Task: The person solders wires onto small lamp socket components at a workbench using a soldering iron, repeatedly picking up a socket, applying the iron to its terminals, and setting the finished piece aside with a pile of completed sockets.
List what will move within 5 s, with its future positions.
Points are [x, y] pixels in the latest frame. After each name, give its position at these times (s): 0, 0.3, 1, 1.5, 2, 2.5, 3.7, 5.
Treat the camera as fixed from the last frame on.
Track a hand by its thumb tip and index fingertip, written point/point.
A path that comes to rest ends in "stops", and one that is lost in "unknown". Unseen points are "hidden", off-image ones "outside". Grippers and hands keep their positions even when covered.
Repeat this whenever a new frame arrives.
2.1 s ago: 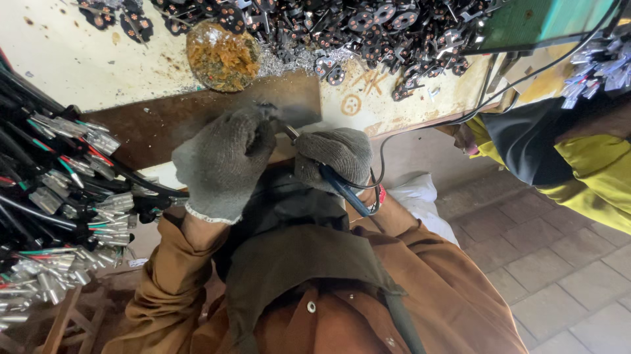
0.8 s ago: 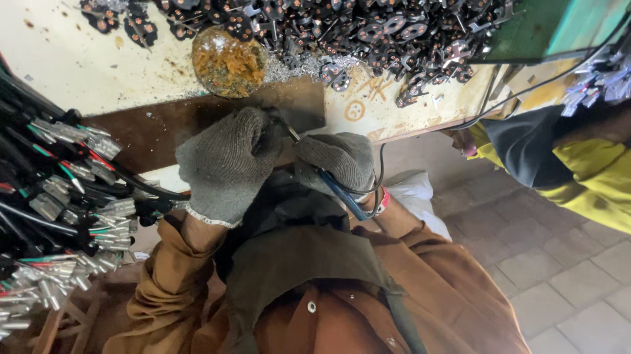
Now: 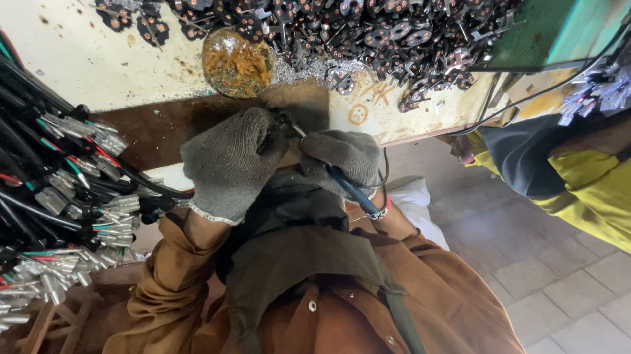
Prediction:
blue-handled soldering iron: [331, 170] [354, 174] [351, 162] [317, 132] [329, 158] [332, 158] [365, 146] [324, 153]
round black lamp socket: [280, 118] [279, 115] [279, 124] [278, 122] [276, 120] [277, 108] [106, 28] [277, 120]
black cable with coloured wires: hidden hidden hidden hidden [267, 134] [266, 135] [154, 76] [297, 164]
left hand: [280, 128]/[269, 132] [281, 128]/[270, 130] [279, 139]/[270, 133] [290, 134]/[275, 116] [267, 145]/[270, 137] [261, 146]/[259, 140] [188, 119]/[182, 112] [292, 163]/[288, 155]
right hand: [304, 156]/[310, 141] [325, 152]/[327, 151] [333, 148]/[331, 153] [290, 120]/[306, 98] [281, 155]/[286, 144] [281, 146]/[294, 135] [317, 125]/[322, 113] [295, 138]/[305, 119]

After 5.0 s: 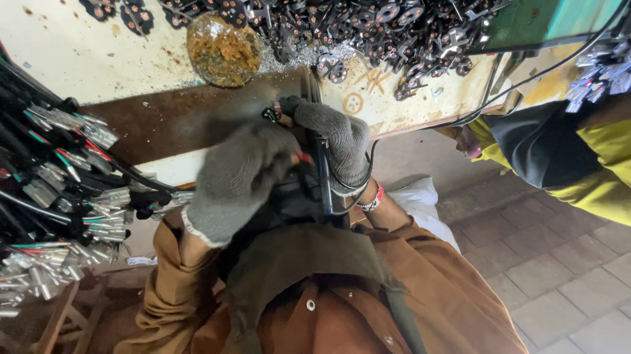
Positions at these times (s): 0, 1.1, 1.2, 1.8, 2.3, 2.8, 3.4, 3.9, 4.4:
blue-handled soldering iron: [321, 146] [332, 168] [330, 169] [329, 167] [331, 169] [329, 166] [333, 172] stops
left hand: [288, 156]/[284, 148] [266, 128]/[262, 120] [265, 127]/[260, 124] [269, 120]/[262, 119] [269, 134]/[263, 127] stops
right hand: [292, 131]/[300, 110] [308, 152]/[310, 145] [307, 153]/[310, 145] [304, 153]/[308, 144] [309, 152]/[316, 142] [299, 161]/[305, 141] [308, 171]/[308, 149] [311, 173]/[309, 150] [305, 170]/[308, 150]

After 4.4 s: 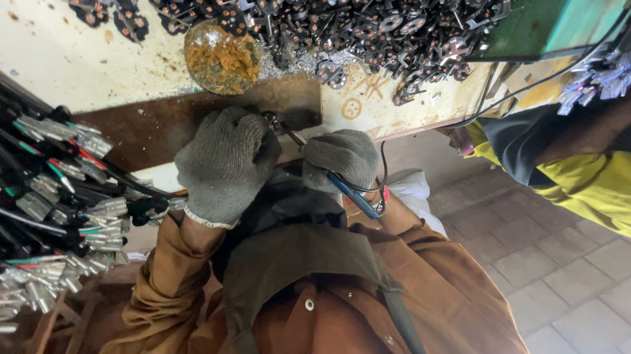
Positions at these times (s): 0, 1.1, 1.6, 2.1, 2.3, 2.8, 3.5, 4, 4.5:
blue-handled soldering iron: [330, 175] [345, 178] [350, 146] [327, 135] [322, 153] [361, 182] [339, 143] [318, 145] [332, 137]
round black lamp socket: [270, 120] [241, 123] [247, 116] [250, 120] [250, 119] [252, 119] [271, 128] stops
left hand: [267, 133]/[261, 129] [238, 127]/[234, 125] [239, 124]/[235, 133] [247, 133]/[242, 126] [244, 135]/[239, 127] [247, 126]/[243, 128] [266, 142]/[257, 137] [278, 146]/[263, 131] [280, 140]/[267, 120]
right hand: [302, 171]/[305, 152] [310, 174]/[312, 164] [318, 114]/[327, 100] [302, 117]/[311, 101] [299, 136]/[291, 117] [331, 153]/[328, 134] [281, 133]/[307, 122] [283, 128]/[290, 103] [282, 122]/[302, 90]

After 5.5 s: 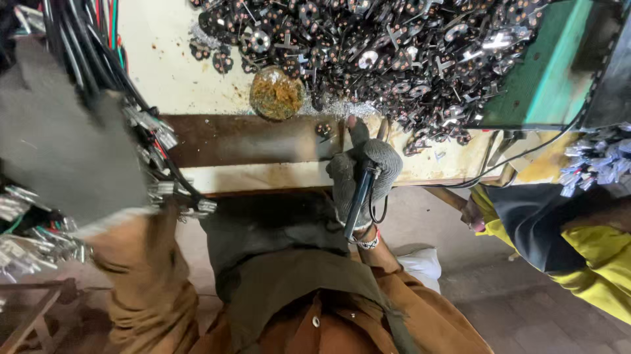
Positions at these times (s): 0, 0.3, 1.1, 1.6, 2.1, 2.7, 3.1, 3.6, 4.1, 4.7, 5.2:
blue-handled soldering iron: [368, 175] [367, 174] [348, 207] [369, 224] [345, 194] [340, 195] [361, 192] [349, 177] [350, 182] [342, 210] [338, 209]
round black lamp socket: [323, 130] [323, 130] [323, 130] [323, 130] [323, 130] [323, 130] [323, 130] [320, 128] [305, 138] [305, 138] [299, 136]
black cable with coloured wires: hidden hidden hidden [284, 172] [295, 185] [292, 183] [305, 190] [246, 110] [284, 150] [291, 147] [290, 148]
left hand: [143, 89]/[120, 51] [80, 91]/[56, 54] [265, 202]/[270, 184] [267, 189]/[268, 180] [276, 195]/[277, 183] [277, 193]/[280, 187] [297, 197]/[295, 189] [256, 103]/[247, 102] [281, 153]/[278, 145] [285, 153]/[283, 149] [288, 159]/[285, 151]
right hand: [342, 159]/[370, 151] [341, 152]/[355, 144] [319, 192]/[325, 190] [324, 195]/[335, 196] [292, 191]/[301, 174] [299, 196]/[320, 168] [303, 191]/[322, 176] [317, 148]/[334, 133] [311, 155]/[328, 131] [324, 191]/[328, 182] [313, 195]/[320, 182]

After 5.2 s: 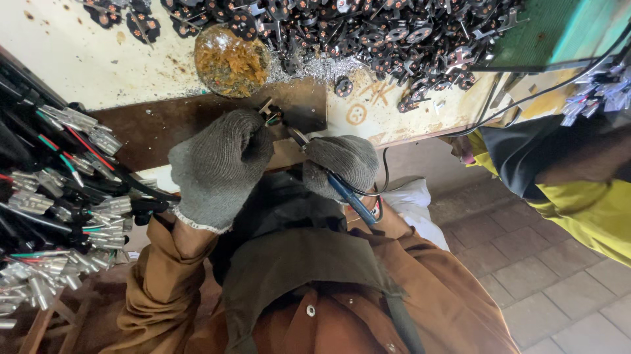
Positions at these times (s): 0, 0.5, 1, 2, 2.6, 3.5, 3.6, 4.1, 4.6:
blue-handled soldering iron: [330, 177] [328, 181] [324, 182] [325, 176] [325, 172] [331, 176] [325, 173] [327, 171] [386, 170]
round black lamp socket: [273, 115] [276, 114] [275, 109] [274, 108] [274, 111] [275, 111] [274, 109] [274, 109] [262, 125]
left hand: [265, 132]/[260, 124] [268, 128]/[265, 122] [275, 129]/[266, 124] [275, 127]/[268, 119] [279, 125]/[267, 122] [275, 130]/[267, 129] [276, 135]/[272, 124] [273, 126]/[266, 121] [258, 134]/[254, 129]
right hand: [301, 165]/[307, 150] [305, 175]/[310, 156] [304, 173]/[307, 167] [303, 176]/[310, 156] [295, 162]/[306, 147] [301, 164]/[307, 148] [297, 170]/[306, 149] [298, 162]/[306, 147] [369, 161]/[355, 147]

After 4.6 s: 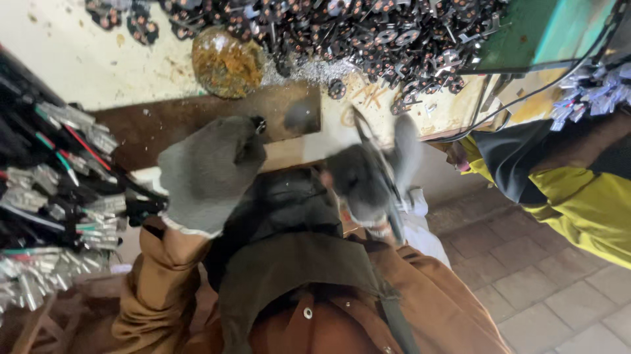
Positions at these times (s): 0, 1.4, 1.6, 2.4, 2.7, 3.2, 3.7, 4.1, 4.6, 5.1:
blue-handled soldering iron: [381, 172] [349, 164] [336, 165] [306, 149] [291, 151] [263, 144] [244, 133] [259, 131] [311, 146] [316, 154]
round black lamp socket: [257, 125] [276, 133] [277, 137] hidden hidden hidden hidden hidden [254, 123] [240, 110]
black cable with coloured wires: hidden hidden hidden hidden hidden [220, 136] [202, 122] [201, 123] [232, 141] [241, 140]
left hand: [254, 138]/[250, 133] [274, 143]/[268, 145] [282, 163]/[268, 150] [275, 141]/[258, 137] [274, 137]/[263, 132] [254, 144]/[240, 112] [233, 140]/[216, 116] [234, 131]/[216, 111] [249, 132]/[240, 121] [245, 145]/[237, 126]
right hand: [364, 163]/[350, 151] [330, 152]/[327, 152] [306, 147]/[308, 137] [276, 135]/[289, 120] [281, 133]/[278, 122] [263, 122]/[243, 102] [249, 118]/[233, 98] [254, 125]/[239, 105] [276, 126]/[288, 117] [266, 146]/[280, 134]

